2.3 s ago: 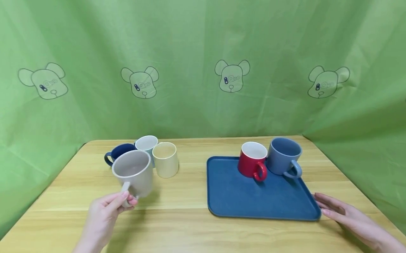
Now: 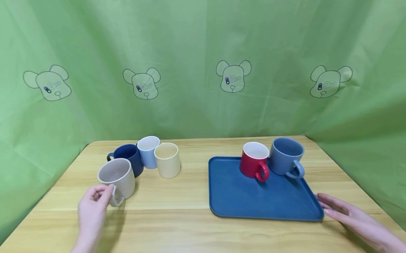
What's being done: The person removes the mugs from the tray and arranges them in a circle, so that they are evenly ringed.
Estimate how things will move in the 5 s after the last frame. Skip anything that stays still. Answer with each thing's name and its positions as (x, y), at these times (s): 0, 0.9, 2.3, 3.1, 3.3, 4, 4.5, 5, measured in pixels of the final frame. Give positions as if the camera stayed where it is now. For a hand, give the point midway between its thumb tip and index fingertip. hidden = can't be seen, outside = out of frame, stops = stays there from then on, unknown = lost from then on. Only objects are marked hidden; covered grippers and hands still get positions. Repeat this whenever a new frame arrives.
red mug with white interior: (254, 160) (254, 160) (254, 158) (253, 159) (252, 158) (249, 160) (241, 158) (229, 160)
left hand: (125, 186) (220, 168) (281, 173) (277, 170) (272, 169) (264, 170) (253, 171) (239, 175)

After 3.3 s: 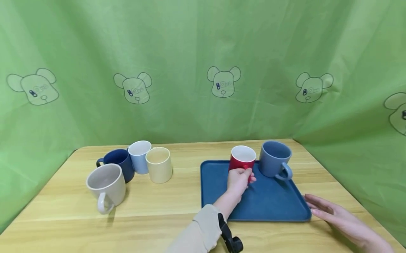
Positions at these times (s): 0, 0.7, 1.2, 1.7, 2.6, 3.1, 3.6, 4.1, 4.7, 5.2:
red mug with white interior: (242, 161) (239, 163) (232, 161) (220, 163) (194, 173) (181, 178) (170, 183) (162, 184) (159, 184) (158, 183)
left hand: (262, 170) (254, 172) (244, 173) (230, 177) (203, 188) (191, 193) (180, 199) (174, 198) (170, 198) (168, 196)

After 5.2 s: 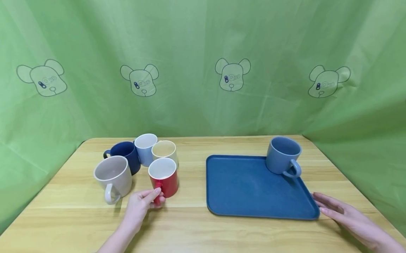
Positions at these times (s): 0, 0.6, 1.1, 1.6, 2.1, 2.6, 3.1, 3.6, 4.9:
large slate blue mug: (283, 155) (283, 155) (283, 155) (283, 155) (283, 155) (283, 155) (283, 156) (284, 160) (272, 160)
left hand: (173, 190) (167, 183) (215, 172) (265, 163) (290, 161) (305, 170) (309, 171) (302, 170) (275, 171)

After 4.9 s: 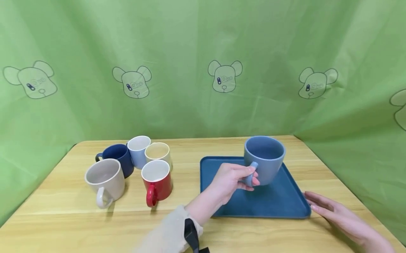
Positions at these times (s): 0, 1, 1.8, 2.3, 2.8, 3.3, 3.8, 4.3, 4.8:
large slate blue mug: (264, 160) (198, 154) (136, 162) (120, 174) (123, 184) (125, 188) stops
left hand: (267, 171) (199, 174) (139, 184) (124, 195) (128, 202) (131, 206) (131, 211) (128, 210) (126, 208)

